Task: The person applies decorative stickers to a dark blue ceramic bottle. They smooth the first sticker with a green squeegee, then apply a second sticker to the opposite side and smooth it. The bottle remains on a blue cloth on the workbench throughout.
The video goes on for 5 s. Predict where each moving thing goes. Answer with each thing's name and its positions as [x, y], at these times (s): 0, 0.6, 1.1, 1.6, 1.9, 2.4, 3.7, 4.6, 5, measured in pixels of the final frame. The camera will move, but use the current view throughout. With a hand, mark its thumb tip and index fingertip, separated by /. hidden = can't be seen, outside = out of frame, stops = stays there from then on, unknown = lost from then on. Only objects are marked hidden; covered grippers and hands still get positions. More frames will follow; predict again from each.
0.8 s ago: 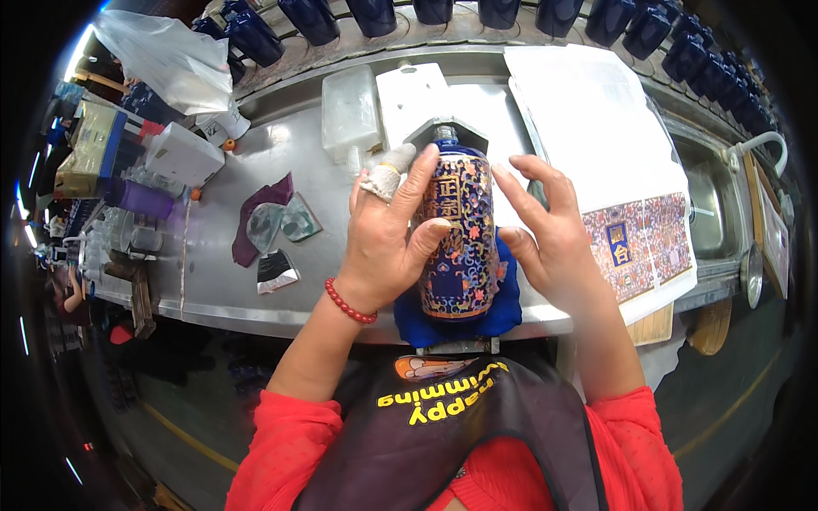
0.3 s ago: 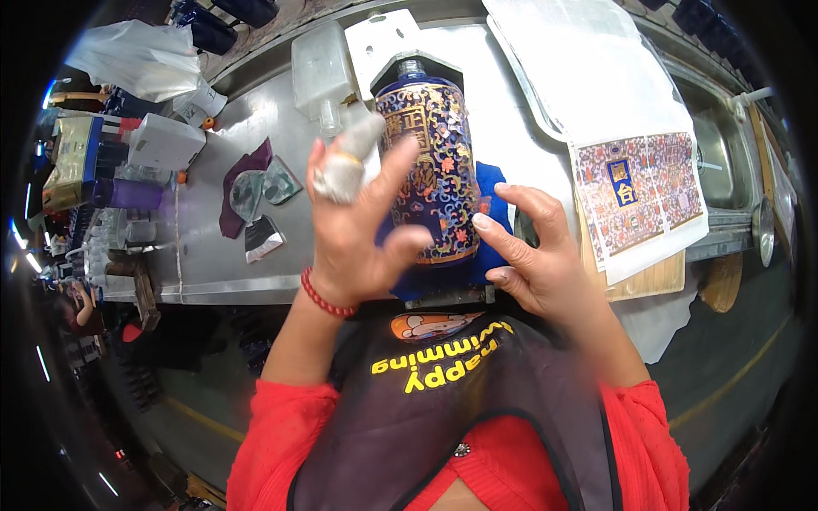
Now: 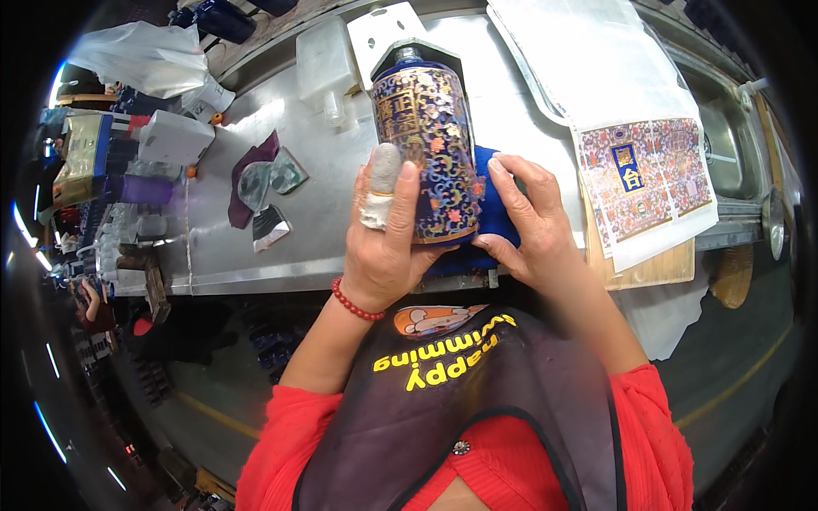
left hand: [454, 241]/[411, 165] [420, 237]/[442, 216] [439, 261]/[410, 174] [460, 216]/[424, 125] [472, 233]/[434, 142] [472, 238]/[429, 150] [477, 245]/[426, 157] [451, 180]/[404, 89] [452, 165]/[407, 80]
right hand: [484, 237]/[489, 169] [478, 236]/[470, 183] [478, 241]/[471, 185] [480, 212]/[481, 150] [483, 212]/[486, 154] [491, 210]/[494, 153] [492, 213]/[494, 158] [447, 159]/[447, 87] [447, 156]/[447, 83]

